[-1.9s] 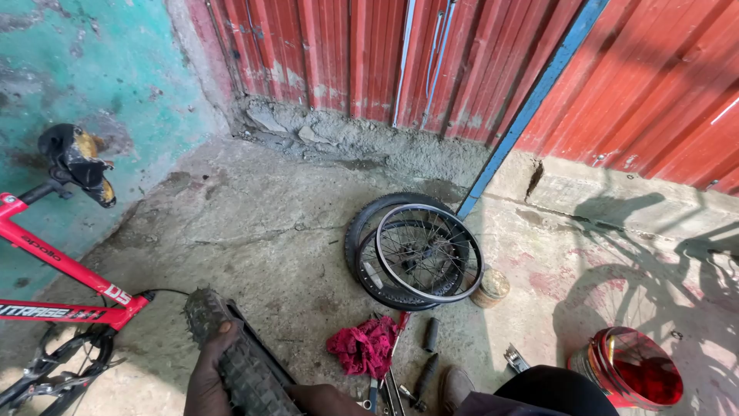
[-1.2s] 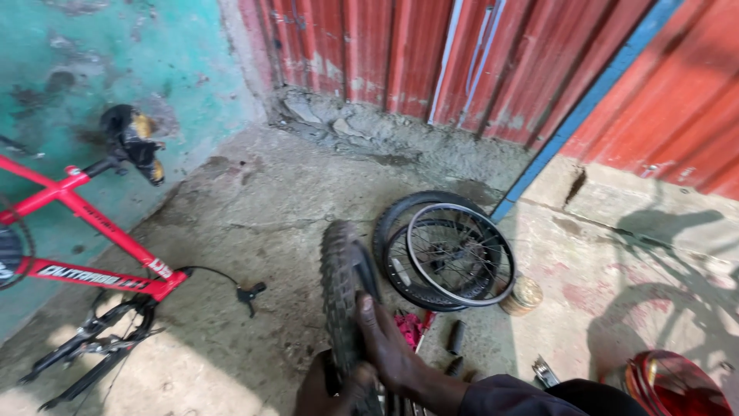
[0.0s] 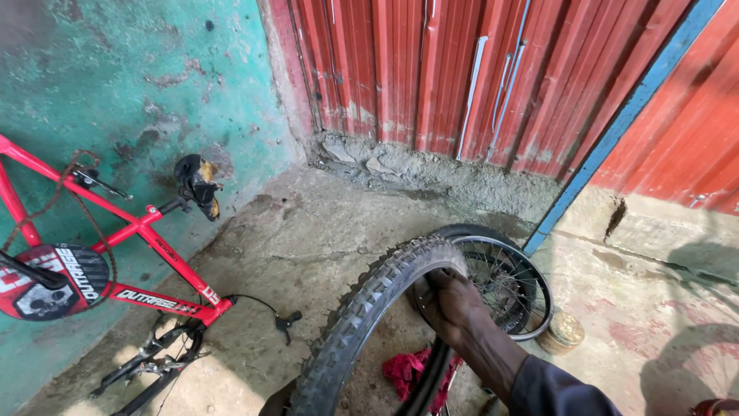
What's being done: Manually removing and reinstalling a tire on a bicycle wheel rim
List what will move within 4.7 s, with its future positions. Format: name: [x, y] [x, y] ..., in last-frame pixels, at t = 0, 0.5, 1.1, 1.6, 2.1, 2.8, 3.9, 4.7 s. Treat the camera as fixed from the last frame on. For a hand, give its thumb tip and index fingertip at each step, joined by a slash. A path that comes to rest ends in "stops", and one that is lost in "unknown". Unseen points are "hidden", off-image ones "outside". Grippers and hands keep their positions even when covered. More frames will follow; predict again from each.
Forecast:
knobby black tire with yellow label: [375, 341] [411, 339] [369, 358] [377, 371] [297, 322] [334, 271] [351, 338] [359, 341]
right hand: [436, 270]/[430, 267] [465, 264]/[426, 279] [381, 317]/[360, 331] [382, 299]/[371, 310] [448, 271]/[429, 294] [461, 271]/[441, 266] [459, 286]/[425, 304] [465, 290]/[429, 312]

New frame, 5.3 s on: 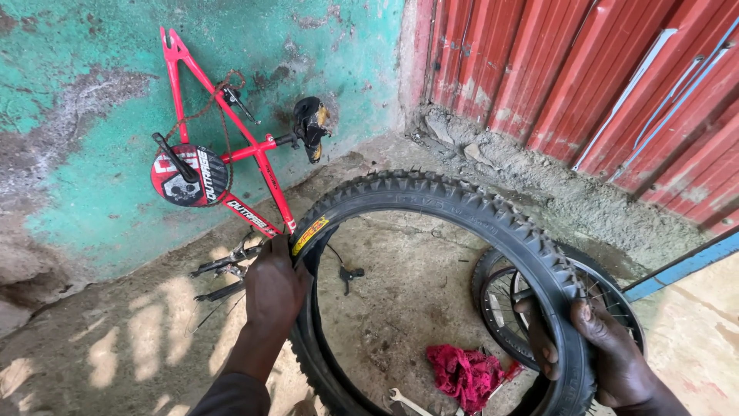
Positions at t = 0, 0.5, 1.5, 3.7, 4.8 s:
knobby black tire with yellow label: [439, 312] [426, 323] [420, 285] [421, 274] [450, 280]
left hand: [298, 267]/[286, 245] [306, 274]/[293, 243] [308, 256]/[279, 251] [298, 245]/[278, 250] [307, 271]/[325, 279]
right hand: [578, 302]/[521, 306] [560, 321]/[522, 312] [608, 327]/[539, 315] [591, 286]/[546, 302] [609, 286]/[569, 278]

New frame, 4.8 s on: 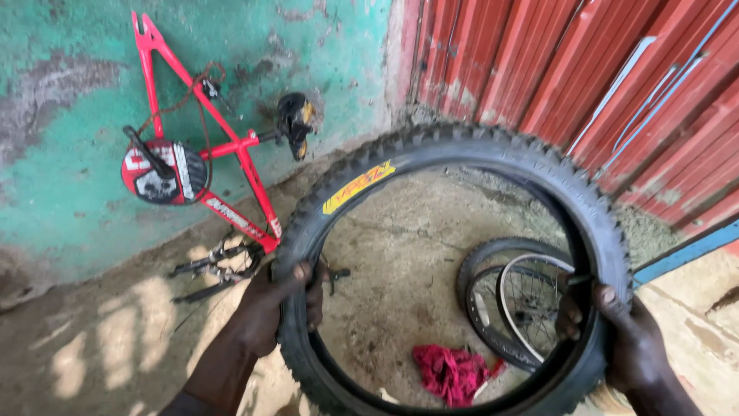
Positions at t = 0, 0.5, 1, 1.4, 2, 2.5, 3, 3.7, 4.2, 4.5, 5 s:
knobby black tire with yellow label: [450, 277] [455, 265] [465, 246] [451, 274] [438, 287] [434, 280] [419, 302] [425, 332] [431, 324] [433, 330] [404, 327]
left hand: [305, 266]/[322, 275] [264, 253]/[311, 290] [234, 273]/[282, 234] [300, 266]/[300, 262] [308, 273]/[289, 244] [300, 268]/[278, 232] [336, 260]/[288, 240] [428, 337]/[431, 338] [426, 356]/[428, 334] [439, 356]/[433, 350] [411, 368]/[412, 350]
right hand: [605, 285]/[565, 277] [625, 283]/[571, 276] [658, 314]/[593, 291] [621, 286]/[578, 278] [594, 283]/[565, 292] [576, 289]/[558, 290] [534, 300]/[531, 282] [438, 371]/[435, 343] [427, 388]/[417, 348] outside/[416, 375] [469, 377]/[483, 352]

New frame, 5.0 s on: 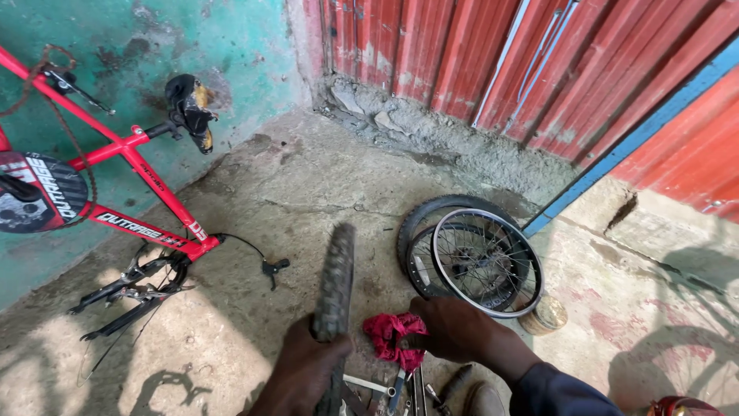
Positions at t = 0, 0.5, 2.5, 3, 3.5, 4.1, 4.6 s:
knobby black tire with yellow label: [335, 312] [335, 199] [500, 271] [496, 269] [485, 223] [362, 311] [340, 367]
silver-edged spoked wheel rim: [486, 263] [486, 263] [508, 267] [502, 263] [504, 245] [381, 299] [341, 352]
left hand: [346, 351]/[347, 332] [209, 323]/[244, 283] unknown
right hand: [407, 343]/[419, 316] [519, 205]/[484, 205] [531, 313]/[512, 333] [506, 298]/[499, 301] [503, 257]/[501, 261] [404, 280]/[419, 295] [386, 335]/[402, 299]

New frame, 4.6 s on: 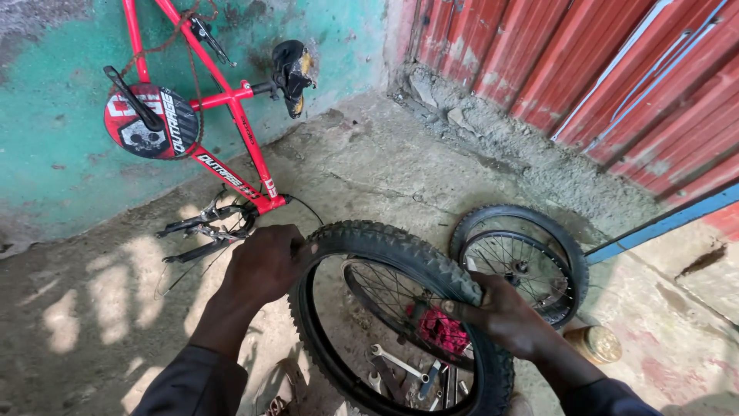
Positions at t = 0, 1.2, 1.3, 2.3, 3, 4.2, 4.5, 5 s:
knobby black tire with yellow label: [401, 329] [496, 276] [491, 284] outside [689, 342] [677, 358] stops
silver-edged spoked wheel rim: [410, 314] [524, 257] [500, 266] outside [711, 349] [693, 364] stops
black spoked wheel rim: [517, 275] [517, 275] [517, 275] [517, 275] [525, 267] [350, 257] [345, 285] [364, 309]
plain black knobby tire: [518, 261] [518, 261] [518, 261] [518, 261] [518, 261] [547, 238] [516, 257] [419, 314]
left hand: [312, 252]/[295, 256] [422, 249]/[440, 261] [432, 252]/[447, 256] [490, 341]/[488, 347] [497, 336]/[503, 319] [327, 266]/[332, 263] [341, 250]/[349, 250] [375, 238]/[369, 271]
right hand: [451, 311]/[466, 283] [448, 328]/[459, 271] [443, 320]/[462, 277] outside [636, 369]/[665, 346] [572, 213]/[589, 226] [552, 201]/[533, 200] [464, 280]/[439, 279]

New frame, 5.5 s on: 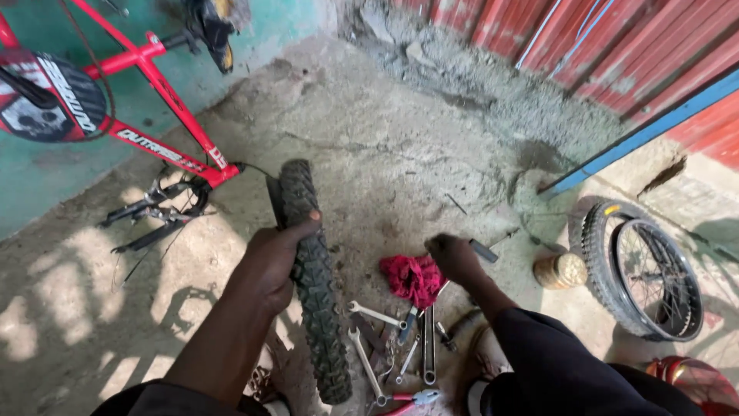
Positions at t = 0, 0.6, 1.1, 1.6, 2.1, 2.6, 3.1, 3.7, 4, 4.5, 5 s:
black spoked wheel rim: [279, 220] [272, 208] [296, 237] [297, 265] [302, 275] [290, 279] [307, 278] [316, 266] [279, 257] [295, 267] [288, 255]
plain black knobby tire: [314, 283] [312, 279] [330, 279] [340, 282] [349, 266] [339, 273] [354, 267] [412, 253] [429, 244] [413, 236] [389, 302]
crimson cloth rag: [411, 278] [411, 278] [418, 280] [418, 275] [410, 372] [437, 284] hidden hidden hidden hidden hidden
silver open-ended wrench: [378, 314] [381, 310] [405, 328] [405, 328] [405, 328] [405, 328] [405, 328] [405, 328] [405, 328] [405, 328] hidden
left hand: [330, 215]/[315, 230] [292, 204]/[316, 224] [313, 214]/[336, 230] [333, 201]/[329, 227] [326, 195]/[327, 207] [320, 179]/[305, 203] [298, 188]/[328, 196] [263, 189]/[287, 201] [267, 190]/[280, 206] [274, 195]/[278, 216] [270, 193]/[284, 202]
right hand: [428, 255]/[428, 250] [387, 337]/[395, 325] [409, 294]/[443, 267] [411, 265]/[420, 257] [361, 373]/[368, 360] [396, 357]/[396, 351] [392, 270]/[385, 270] [435, 231]/[433, 236] [471, 215]/[466, 214] [430, 228]/[452, 216] [423, 219]/[427, 212]

